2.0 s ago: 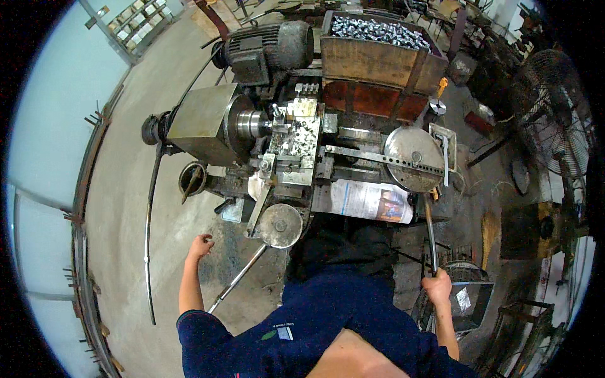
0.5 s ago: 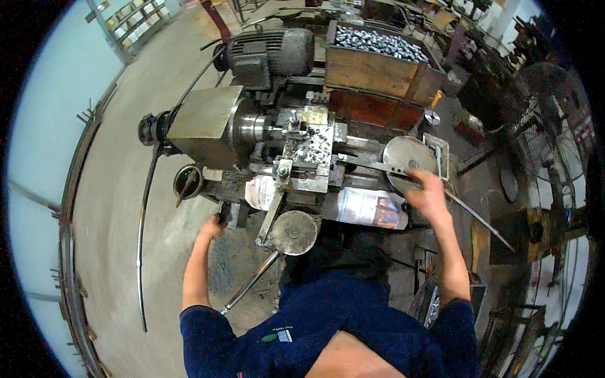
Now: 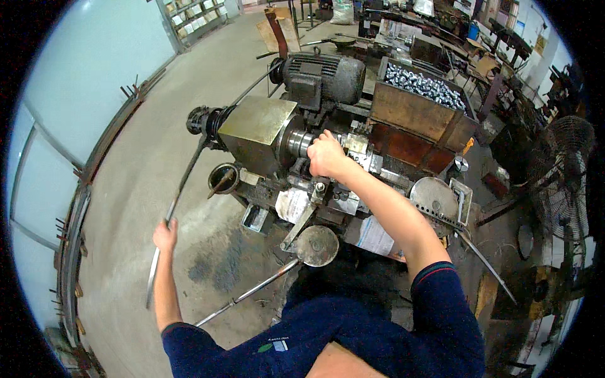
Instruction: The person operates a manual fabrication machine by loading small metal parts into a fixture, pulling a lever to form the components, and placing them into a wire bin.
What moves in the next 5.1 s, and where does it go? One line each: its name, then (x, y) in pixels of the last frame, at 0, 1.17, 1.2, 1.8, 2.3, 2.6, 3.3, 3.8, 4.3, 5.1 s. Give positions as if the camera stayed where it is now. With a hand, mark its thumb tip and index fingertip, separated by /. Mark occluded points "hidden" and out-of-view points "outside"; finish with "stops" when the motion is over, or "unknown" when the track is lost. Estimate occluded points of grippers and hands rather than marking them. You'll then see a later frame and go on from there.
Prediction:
long curved steel clamping lever: (172, 210) (189, 200) (190, 198) (194, 179) (196, 194) (183, 197) (193, 206) (189, 223) (187, 218) (173, 206)
small shiny metal part: hidden hidden hidden hidden (423, 349) (425, 348) (478, 293) (318, 144) (314, 146) (315, 149)
left hand: (175, 217)/(168, 221) (195, 221)/(193, 220) (195, 220)/(194, 219) (191, 213)/(197, 211) (198, 217)/(199, 213) (185, 212)/(188, 211) (197, 217)/(199, 217) (193, 248)/(184, 244) (186, 243)/(180, 242) (243, 223)/(238, 215)
right hand: (319, 165)/(319, 158) (440, 175)/(443, 158) (447, 188)/(451, 172) (433, 354)/(433, 354) (423, 349)/(425, 354) (424, 347)/(425, 351) (470, 299)/(471, 296) (323, 165)/(324, 157) (312, 155)/(318, 148) (397, 194)/(397, 181)

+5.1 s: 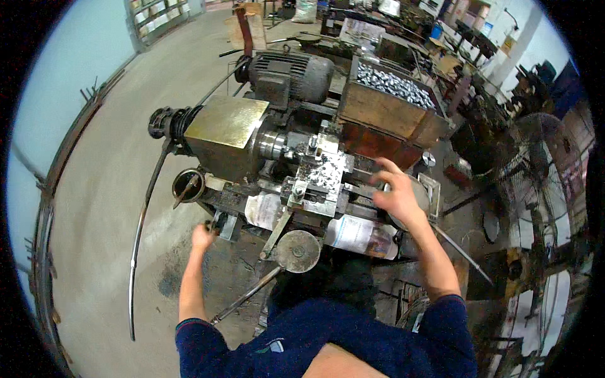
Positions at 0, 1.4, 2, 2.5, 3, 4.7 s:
long steel feed lever on a round disc: (457, 247) (417, 266) (457, 244) (464, 250) stops
long curved steel clamping lever: (140, 227) (140, 227) (140, 227) (140, 227) (130, 220) (156, 210)
left hand: (212, 230)/(206, 222) (201, 250)/(199, 243) (216, 222)/(207, 218) (218, 231)/(210, 228) (129, 223)/(122, 223) (154, 230)/(159, 228)
right hand: (377, 194)/(376, 181) (416, 303)/(419, 302) (438, 262)/(453, 245) (429, 235)/(434, 222) (290, 167)/(289, 157) (454, 299)/(455, 294)

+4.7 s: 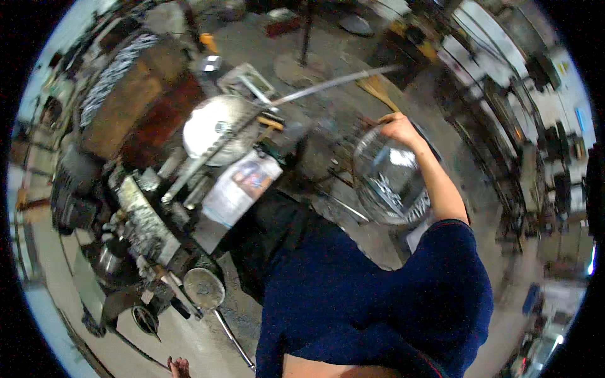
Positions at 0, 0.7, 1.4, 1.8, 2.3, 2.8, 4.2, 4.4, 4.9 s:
long steel feed lever on a round disc: (321, 86) (321, 86) (321, 86) (321, 86) (321, 86) hidden (322, 91) (326, 88) (322, 140)
long curved steel clamping lever: (153, 359) (147, 358) (159, 355) (170, 361) (171, 364) (164, 371) (160, 376) stops
small shiny metal part: hidden (384, 187) (273, 133) (125, 218) (124, 215) (122, 215) (124, 232) stops
left hand: (171, 366)/(171, 359) (162, 361)/(162, 356) (172, 358)/(171, 357) (191, 366)/(185, 371) (190, 371)/(188, 375) outside (182, 314)/(177, 310) (181, 312)/(176, 310) (214, 342)/(210, 339)
right hand: (382, 131)/(378, 124) (384, 186)/(390, 182) (291, 154)/(271, 151) (134, 238)/(128, 232) (122, 241)/(122, 229) (103, 244)/(109, 239) (294, 109)/(288, 104) (339, 94)/(334, 79) (365, 160)/(364, 146)

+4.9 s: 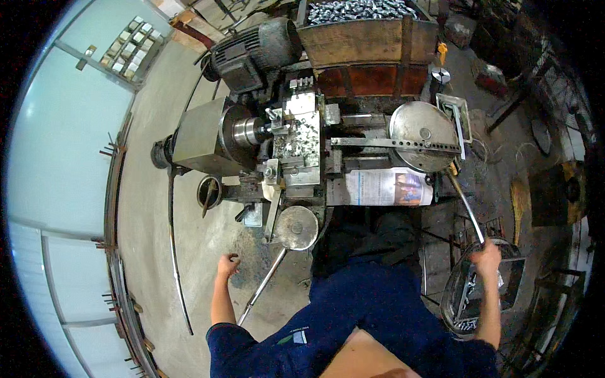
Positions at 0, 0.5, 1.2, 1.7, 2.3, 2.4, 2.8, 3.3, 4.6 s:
long steel feed lever on a round disc: (468, 210) (452, 213) (500, 166) (504, 179) stops
long curved steel clamping lever: (173, 244) (173, 244) (173, 244) (173, 244) (173, 244) (169, 248) (185, 234) (186, 236) (191, 226)
small shiny metal part: (265, 129) (265, 129) (265, 129) (265, 129) (265, 126) (252, 132) (258, 130) (344, 77) hidden
left hand: (238, 260)/(237, 256) (242, 247)/(244, 238) (241, 215)/(234, 211) (249, 220)/(241, 222) (164, 235)/(160, 234) (165, 242)/(164, 244) (194, 251)/(194, 260) (201, 252)/(202, 248) (200, 255)/(203, 245)
right hand: (477, 253)/(485, 243) (458, 261)/(462, 258) (493, 181)/(507, 161) (472, 202)/(479, 184) (272, 147)/(268, 136) (268, 146)/(264, 136) (264, 147)/(263, 142) (346, 92)/(351, 86) (466, 297)/(466, 298)

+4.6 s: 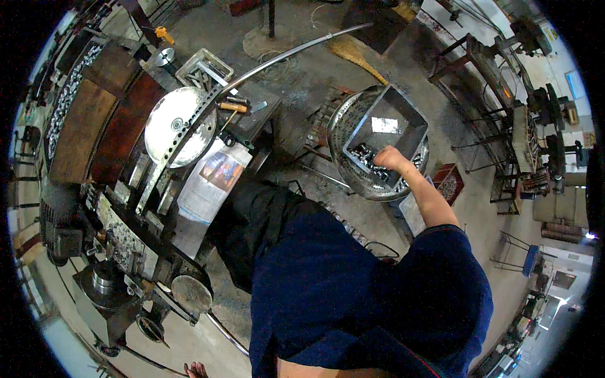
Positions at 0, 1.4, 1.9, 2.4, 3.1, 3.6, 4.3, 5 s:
long steel feed lever on a round disc: (282, 57) (282, 57) (282, 57) (282, 57) (282, 57) (282, 57) (292, 108) (291, 108)
long curved steel clamping lever: (163, 367) outside outside outside outside stops
small shiny metal part: (377, 160) (157, 217) (142, 252) (110, 237) (107, 242) (113, 254) stops
left hand: (190, 375)/(185, 366) (129, 251)/(149, 239) (139, 291)/(137, 285) (203, 375)/outside outside (191, 312)/(187, 310) (221, 328)/(216, 327) (207, 323)/(202, 320)
right hand: (381, 161)/(383, 161) (170, 255)/(147, 256) (149, 282)/(136, 284) (116, 265)/(111, 256) (104, 275)/(101, 269) (184, 132)/(174, 126) (336, 118)/(337, 106) (337, 112)/(343, 104)

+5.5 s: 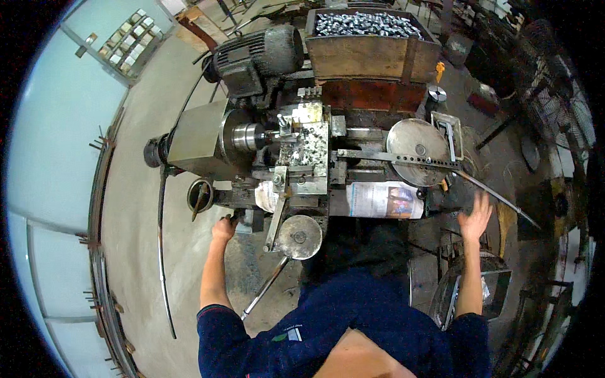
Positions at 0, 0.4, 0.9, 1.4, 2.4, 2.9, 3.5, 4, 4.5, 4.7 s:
long curved steel clamping lever: (160, 241) (160, 241) (164, 240) (178, 238) (173, 214) (168, 208) (166, 222) (175, 225) (178, 241) (179, 243)
small shiny metal part: hidden hidden hidden hidden hidden hidden (456, 289) (487, 238) (267, 131) (268, 132)
left hand: (236, 220)/(229, 216) (248, 223)/(237, 223) (175, 225)/(169, 220) (190, 255)/(180, 258) (180, 243)/(179, 243) (187, 226)/(187, 229) (176, 235)/(177, 237) (185, 239)/(186, 241) (192, 259)/(185, 261) (192, 259)/(186, 261)
right hand: (466, 215)/(477, 196) (456, 223)/(459, 210) (289, 153)/(282, 140) (273, 154)/(272, 142) (475, 196)/(475, 183) (458, 298)/(460, 296) (454, 289)/(458, 291) (482, 256)/(481, 243) (282, 153)/(280, 141) (280, 151)/(279, 141)

